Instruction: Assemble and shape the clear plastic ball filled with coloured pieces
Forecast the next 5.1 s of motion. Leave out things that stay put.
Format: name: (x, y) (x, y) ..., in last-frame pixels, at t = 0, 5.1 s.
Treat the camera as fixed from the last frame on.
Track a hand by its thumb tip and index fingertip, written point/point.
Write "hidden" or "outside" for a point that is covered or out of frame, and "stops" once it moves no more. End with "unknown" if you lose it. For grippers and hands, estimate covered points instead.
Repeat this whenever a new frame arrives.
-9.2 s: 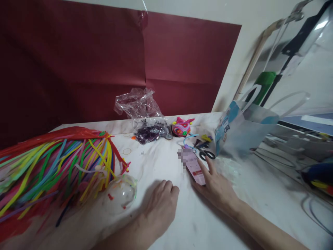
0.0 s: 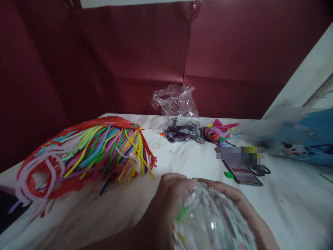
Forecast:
clear plastic half-ball with coloured bits: (193, 222) (195, 240)
clear plastic half-ball with white residue: (229, 221) (228, 234)
left hand: outside/(195, 189) (207, 245)/(195, 197)
right hand: outside/(210, 188) outside/(201, 201)

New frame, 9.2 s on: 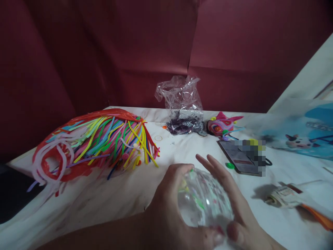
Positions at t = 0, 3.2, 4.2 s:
clear plastic half-ball with coloured bits: (194, 201) (200, 205) (194, 199)
clear plastic half-ball with white residue: (217, 199) (225, 204) (218, 193)
left hand: (224, 243)/(192, 170) (198, 213)/(201, 176) (203, 208)/(202, 175)
right hand: (230, 233)/(207, 160) (222, 216)/(203, 171) (228, 202)/(203, 161)

